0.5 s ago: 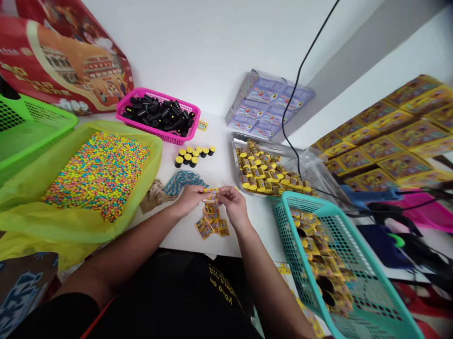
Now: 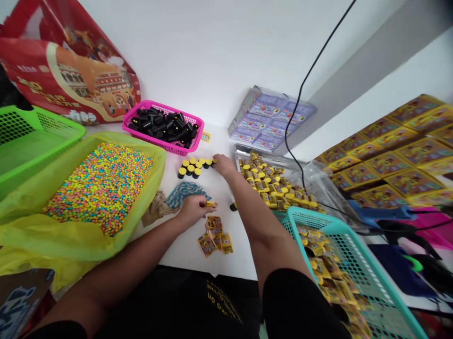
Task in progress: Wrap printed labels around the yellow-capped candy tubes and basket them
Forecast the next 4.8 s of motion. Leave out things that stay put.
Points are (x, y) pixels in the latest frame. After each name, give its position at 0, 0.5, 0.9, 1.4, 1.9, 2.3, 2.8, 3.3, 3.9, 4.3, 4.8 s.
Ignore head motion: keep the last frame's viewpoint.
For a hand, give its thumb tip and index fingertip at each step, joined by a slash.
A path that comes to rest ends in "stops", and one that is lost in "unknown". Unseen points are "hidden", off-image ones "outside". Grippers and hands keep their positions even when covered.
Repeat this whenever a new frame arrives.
black candy tube with yellow cap: (214, 162) (223, 205) (230, 209) (239, 220) (226, 231) (240, 231) (233, 227) (232, 225) (225, 223) stops
yellow printed label sleeve: (210, 204) (212, 209) (217, 213) (217, 216) (220, 222) (224, 226) (222, 225) stops
left hand: (217, 207)/(204, 210) (218, 213)/(209, 214) (223, 219)/(218, 216) (225, 221)/(211, 219) (227, 221)/(220, 224) (226, 232)/(216, 227) (226, 234)/(219, 227) (226, 230)/(221, 224) (226, 232)/(218, 219) (224, 219)/(220, 216) (223, 210)/(219, 213)
right hand: (215, 165)/(215, 157) (225, 203)/(225, 200) (232, 207)/(233, 205) (242, 217)/(241, 213) (224, 230)/(228, 226) (241, 229)/(239, 225) (235, 222)/(235, 222) (229, 223)/(235, 222) (224, 219)/(225, 222) (225, 220)/(223, 211) (224, 222)/(227, 211)

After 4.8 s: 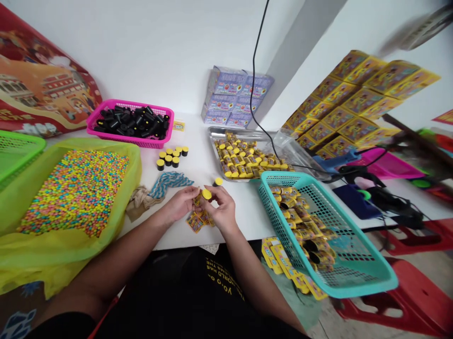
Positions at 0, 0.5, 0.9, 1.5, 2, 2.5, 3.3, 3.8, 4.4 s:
black candy tube with yellow cap: (205, 197) (200, 199) (195, 199) (197, 200) stops
yellow printed label sleeve: (200, 202) (196, 196) (197, 192) (196, 193) (195, 193) (197, 195) (197, 193) stops
right hand: (203, 199)/(204, 189) (199, 200)/(200, 190) (198, 199)/(196, 190) (196, 200)/(199, 188) (194, 202)/(198, 186) (194, 203)/(200, 188) (199, 199)/(198, 188) (201, 200)/(198, 192) (204, 198)/(199, 193)

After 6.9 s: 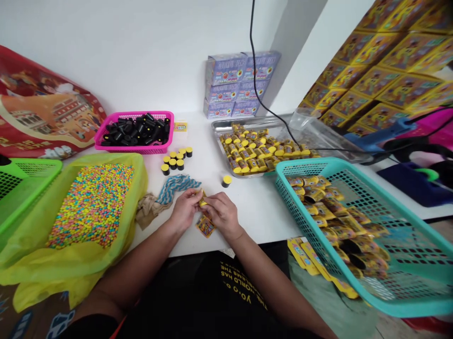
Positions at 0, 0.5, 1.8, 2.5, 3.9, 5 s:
black candy tube with yellow cap: (203, 205) (205, 204) (203, 202) (211, 197) (207, 200) (197, 197)
left hand: (204, 193)/(198, 196) (203, 191)/(201, 195) (206, 193)/(202, 191) (208, 196)/(202, 193) (208, 196)/(202, 199) (193, 182)/(195, 188)
right hand: (206, 205)/(202, 202) (204, 204)/(203, 197) (201, 207)/(210, 193) (211, 202)/(210, 191) (207, 205)/(209, 199) (196, 199)/(196, 190)

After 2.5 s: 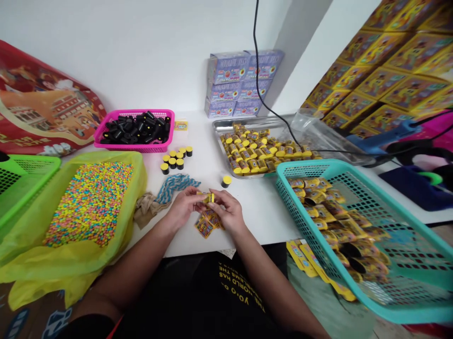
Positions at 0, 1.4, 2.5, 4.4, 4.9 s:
black candy tube with yellow cap: (211, 198) (206, 201) (197, 197) hidden hidden
yellow printed label sleeve: (207, 198) (203, 204) (195, 194) hidden hidden
left hand: (207, 196)/(202, 194) (208, 196)/(201, 199) (193, 182)/(194, 187) unknown
right hand: (210, 202)/(209, 191) (206, 205)/(209, 200) (196, 199)/(195, 190) unknown

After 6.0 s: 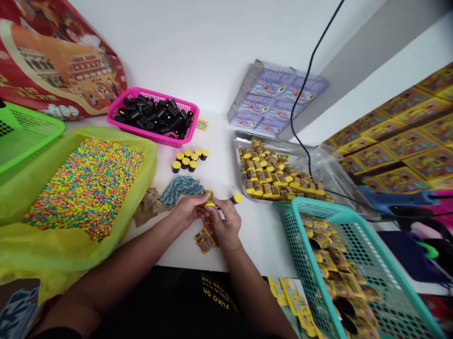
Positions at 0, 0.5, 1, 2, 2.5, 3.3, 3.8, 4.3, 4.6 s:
black candy tube with yellow cap: (210, 206) (210, 206) (208, 208) (211, 205) (212, 209) (367, 264) hidden hidden hidden
yellow printed label sleeve: (209, 200) (209, 199) (210, 201) (210, 200) (211, 206) (363, 262) hidden hidden hidden
left hand: (210, 194)/(210, 202) (211, 193)/(212, 201) (213, 198)/(208, 202) (211, 195)/(210, 195) (211, 199)/(206, 203) (221, 209)/(213, 209) (217, 208)/(204, 214) (179, 187)/(180, 185) (193, 203)/(194, 194)
right hand: (212, 207)/(211, 199) (212, 207)/(212, 198) (214, 209)/(209, 206) (209, 209)/(211, 198) (207, 206)/(209, 196) (354, 261)/(364, 260) (357, 249)/(364, 260) (236, 238)/(237, 243) (225, 235)/(230, 240)

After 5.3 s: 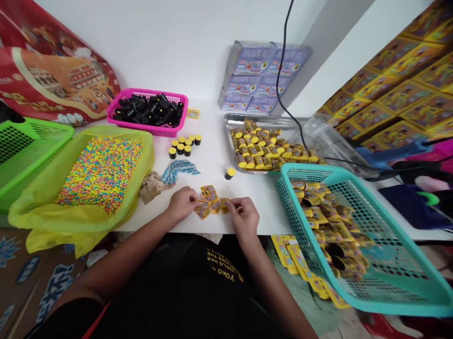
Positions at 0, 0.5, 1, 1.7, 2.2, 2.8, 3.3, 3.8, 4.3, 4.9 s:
black candy tube with yellow cap: (188, 151) (188, 151) (188, 151) (197, 160) (208, 171) stops
yellow printed label sleeve: (225, 205) (208, 185) (203, 180) (200, 177) (202, 177) (200, 177) (199, 178) (198, 180) (197, 178) (196, 176)
left hand: (201, 201)/(195, 203) (208, 187)/(204, 188) (206, 179)/(206, 180) (208, 181)/(198, 182) (206, 180)/(197, 182) (206, 180)/(202, 179) (204, 175)/(202, 177) (201, 171)/(201, 178) (200, 168)/(204, 175) (197, 165)/(201, 171)
right hand: (229, 201)/(230, 205) (217, 190)/(215, 187) (208, 183)/(211, 185) unknown

